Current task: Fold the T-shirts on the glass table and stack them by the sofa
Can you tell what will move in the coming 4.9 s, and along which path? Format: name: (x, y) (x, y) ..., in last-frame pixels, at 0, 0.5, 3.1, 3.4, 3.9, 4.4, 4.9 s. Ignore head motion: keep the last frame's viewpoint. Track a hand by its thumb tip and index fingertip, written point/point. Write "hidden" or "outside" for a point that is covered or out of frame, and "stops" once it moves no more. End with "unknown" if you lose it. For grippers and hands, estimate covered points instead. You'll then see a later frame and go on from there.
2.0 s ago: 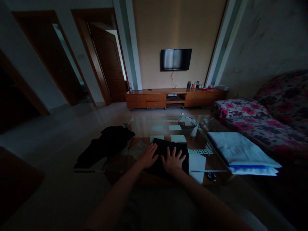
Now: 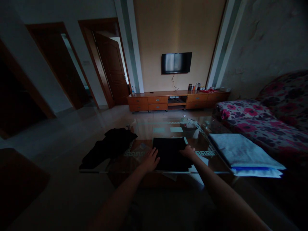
folded plain black T-shirt: (171, 154) (171, 154) (241, 150) stops
black T-shirt with red logo and white trim: (104, 149) (104, 149) (104, 149) (104, 149) (104, 148) (120, 128) (159, 149)
left hand: (159, 158)/(158, 150) (159, 159)/(158, 152) (157, 169)/(157, 166) (145, 157)/(146, 153) (119, 146)/(116, 141) (124, 112)/(125, 110) (142, 128)/(142, 123)
right hand: (180, 151)/(186, 148) (179, 148)/(179, 144) unknown

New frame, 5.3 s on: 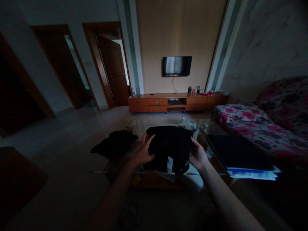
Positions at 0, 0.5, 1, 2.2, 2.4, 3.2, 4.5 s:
black T-shirt with red logo and white trim: (169, 148) (172, 156) (167, 153) (169, 162) (169, 162) (163, 161) (174, 153)
left hand: (155, 156)/(154, 136) (171, 157)/(163, 137) (163, 145)/(160, 142) (157, 155)/(159, 152) (157, 152)/(157, 152) (146, 141)/(146, 140) (86, 107)/(93, 93)
right hand: (189, 139)/(183, 141) (183, 141)/(177, 140) (169, 151)/(169, 142) (177, 150)/(176, 144) (178, 149)/(176, 143) (182, 142)/(183, 144) (267, 94)/(260, 77)

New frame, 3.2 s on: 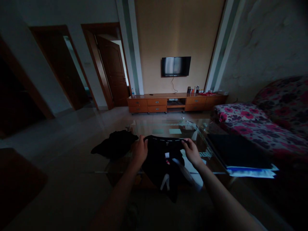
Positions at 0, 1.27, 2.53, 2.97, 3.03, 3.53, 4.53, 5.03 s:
black T-shirt with red logo and white trim: (164, 160) (170, 137) (167, 163) (175, 167) (174, 163) (166, 144) (169, 161) (169, 162)
left hand: (147, 141)/(146, 139) (88, 107)/(94, 94) (81, 117)/(87, 121) (67, 139)/(73, 136) (77, 136)/(82, 133) (140, 113)/(135, 106) (153, 163)/(152, 154) (149, 159)/(149, 156)
right hand: (182, 141)/(182, 143) (263, 94)/(257, 78) (250, 106)/(250, 118) unknown

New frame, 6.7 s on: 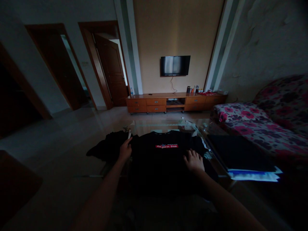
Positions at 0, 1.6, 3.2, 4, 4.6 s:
left hand: (130, 147)/(132, 139) (149, 158)/(148, 151) (148, 157)/(146, 148) stops
right hand: (185, 156)/(188, 151) (182, 158)/(186, 151) (202, 147)/(201, 144) (186, 160)/(177, 153) (183, 164)/(174, 155)

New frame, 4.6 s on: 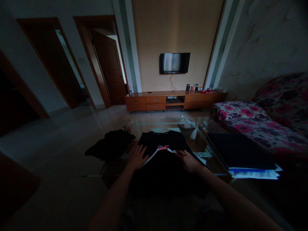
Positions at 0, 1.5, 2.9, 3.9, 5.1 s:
black T-shirt with red logo and white trim: (165, 164) (165, 164) (164, 164) (163, 165) (165, 156)
left hand: (148, 156)/(146, 147) (148, 156)/(146, 147) (148, 142)/(147, 140) (147, 163)/(145, 153) (150, 138)/(149, 136)
right hand: (183, 162)/(174, 154) (181, 155)/(182, 147) (178, 142)/(180, 138) (181, 163)/(180, 153) (176, 139)/(177, 133)

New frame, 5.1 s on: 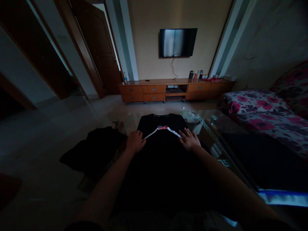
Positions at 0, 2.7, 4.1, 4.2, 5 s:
black T-shirt with red logo and white trim: (165, 160) (167, 171) (166, 162) (166, 161) (169, 153)
left hand: (146, 138)/(145, 134) (115, 183)/(119, 164) (110, 187)/(124, 168) (117, 189)/(125, 166) (115, 181)/(122, 167)
right hand: (180, 138)/(180, 131) (226, 180)/(215, 161) (225, 167)/(216, 158) (224, 172)/(216, 158) (251, 158)/(244, 155)

